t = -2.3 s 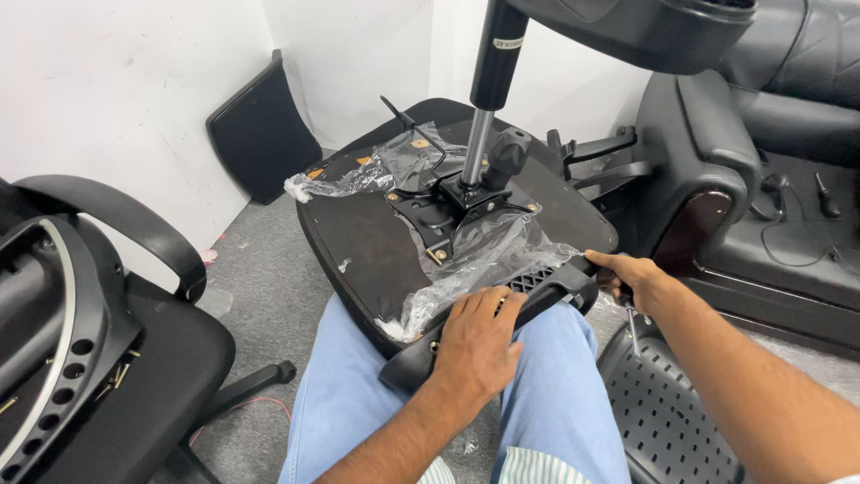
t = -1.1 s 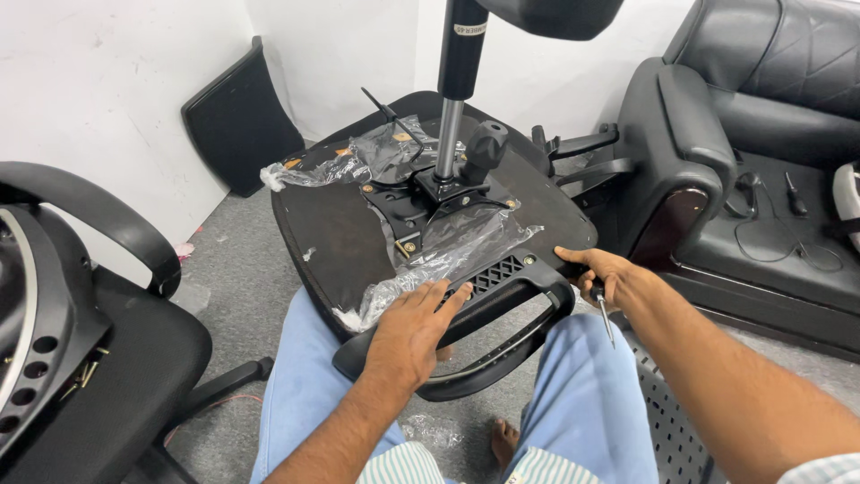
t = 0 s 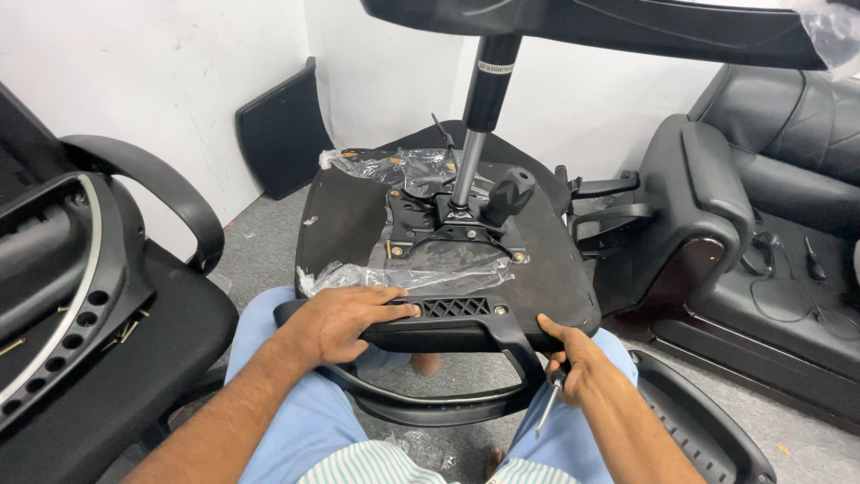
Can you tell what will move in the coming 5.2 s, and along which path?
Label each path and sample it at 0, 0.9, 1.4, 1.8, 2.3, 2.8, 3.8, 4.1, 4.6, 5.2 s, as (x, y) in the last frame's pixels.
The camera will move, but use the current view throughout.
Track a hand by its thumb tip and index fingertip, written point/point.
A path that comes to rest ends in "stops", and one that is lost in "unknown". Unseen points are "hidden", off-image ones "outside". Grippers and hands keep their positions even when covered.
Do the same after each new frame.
black-handled screwdriver: (556, 386) (545, 380) (562, 381) (619, 340) (639, 354) (618, 381) (600, 415) (598, 417) (596, 353) (511, 277)
left hand: (362, 343)/(414, 307) (446, 315)/(427, 344) (444, 310)/(439, 328) (453, 313)/(442, 335) (447, 314)/(430, 335) (414, 292)/(411, 300) (404, 284)/(405, 297) (406, 283)/(398, 301) (413, 294)/(401, 303) (412, 283)/(408, 290)
right hand: (542, 315)/(558, 341) (543, 316)/(553, 339) (553, 309)/(567, 325) (559, 291)/(587, 305) (573, 300)/(590, 329) (554, 316)/(586, 344) (541, 347)/(567, 378) (537, 352)/(566, 385) (565, 288)/(574, 286) (511, 261)/(521, 217)

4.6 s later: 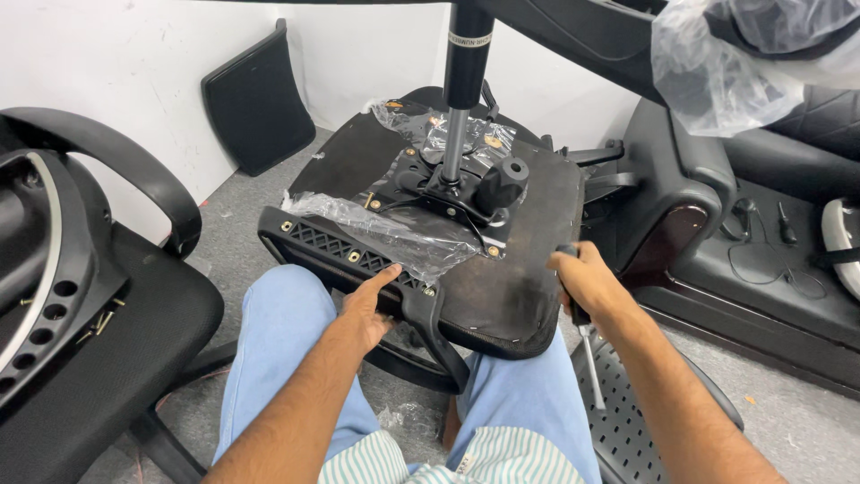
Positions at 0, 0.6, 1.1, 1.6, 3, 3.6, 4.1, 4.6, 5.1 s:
black-handled screwdriver: (582, 323) (499, 251) (460, 225) (479, 217) (488, 213) (483, 214) stops
left hand: (398, 270)/(386, 279) (396, 259)/(392, 266) (400, 260)/(391, 277) (399, 260)/(391, 283) (394, 235)/(405, 240) (403, 240)/(411, 228) (399, 240)/(396, 245) (397, 243)/(410, 227) (399, 235)/(395, 235)
right hand: (551, 259)/(560, 257) (499, 235)/(508, 189) (477, 214)/(492, 173) (487, 215)/(507, 182) (501, 202)/(526, 165) (493, 207)/(518, 169) (491, 210)/(515, 172) stops

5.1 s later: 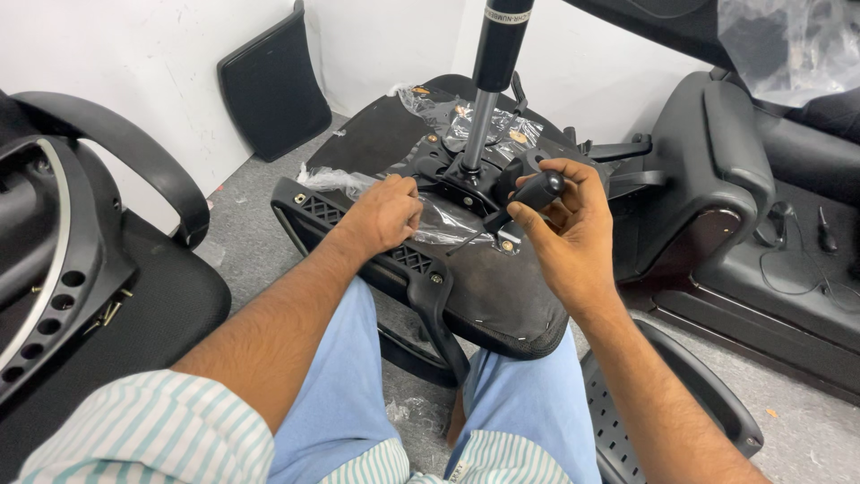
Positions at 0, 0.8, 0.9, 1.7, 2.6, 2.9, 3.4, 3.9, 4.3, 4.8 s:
black-handled screwdriver: (503, 215) (505, 215) (504, 214) (506, 214) (508, 213) (501, 210) (496, 214) (482, 224) (474, 225) (460, 225)
left hand: (411, 228)/(407, 228) (419, 226)/(422, 229) (412, 230)/(418, 233) (416, 218)/(423, 217) (419, 220)/(426, 217) (411, 226)/(415, 224) (419, 246)/(418, 237) (411, 250)/(412, 227) (417, 266)/(365, 281) (423, 264)/(417, 276)
right hand: (515, 208)/(543, 170) (516, 208)/(545, 169) (517, 207)/(546, 167) (517, 206)/(547, 167) (519, 203)/(550, 163) (513, 205)/(544, 163) (508, 206)/(541, 163) (495, 218)/(504, 164) (482, 218)/(489, 160) (464, 218)/(461, 160)

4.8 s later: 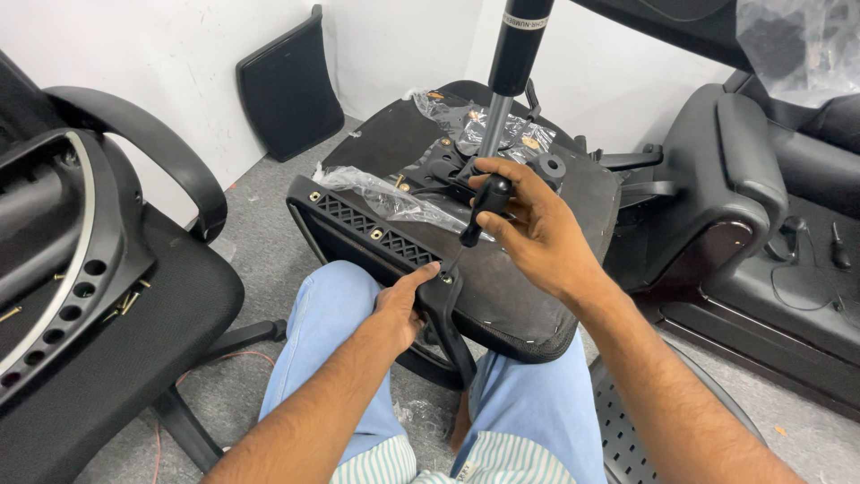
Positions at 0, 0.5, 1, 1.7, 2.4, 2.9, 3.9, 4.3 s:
black-handled screwdriver: (474, 229) (455, 228) (448, 229) (464, 227) (460, 227) (452, 224) (465, 228) (468, 225)
right hand: (479, 222)/(478, 166) (461, 216)/(445, 157) (441, 221)/(436, 172) (443, 202)/(460, 166) (446, 208)/(442, 167) (442, 193)/(459, 154) (454, 190)/(471, 164) (476, 188)/(470, 155)

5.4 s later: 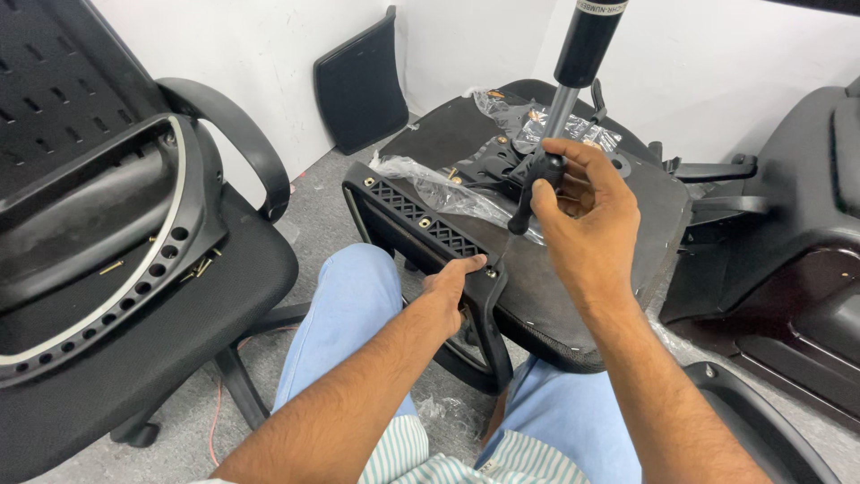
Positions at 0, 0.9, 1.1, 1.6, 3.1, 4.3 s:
black-handled screwdriver: (524, 215) (517, 219) (519, 217) (517, 216) (545, 227) (528, 223)
left hand: (482, 258)/(471, 270) (481, 259)/(454, 281) (482, 257)/(462, 275) (481, 257)/(459, 277) (497, 262)/(485, 274) (496, 269)/(469, 296)
right hand: (540, 184)/(546, 146) (515, 192)/(525, 155) (540, 192)/(538, 140) (531, 190)/(532, 150) (546, 193)/(571, 157) (545, 199)/(553, 161)

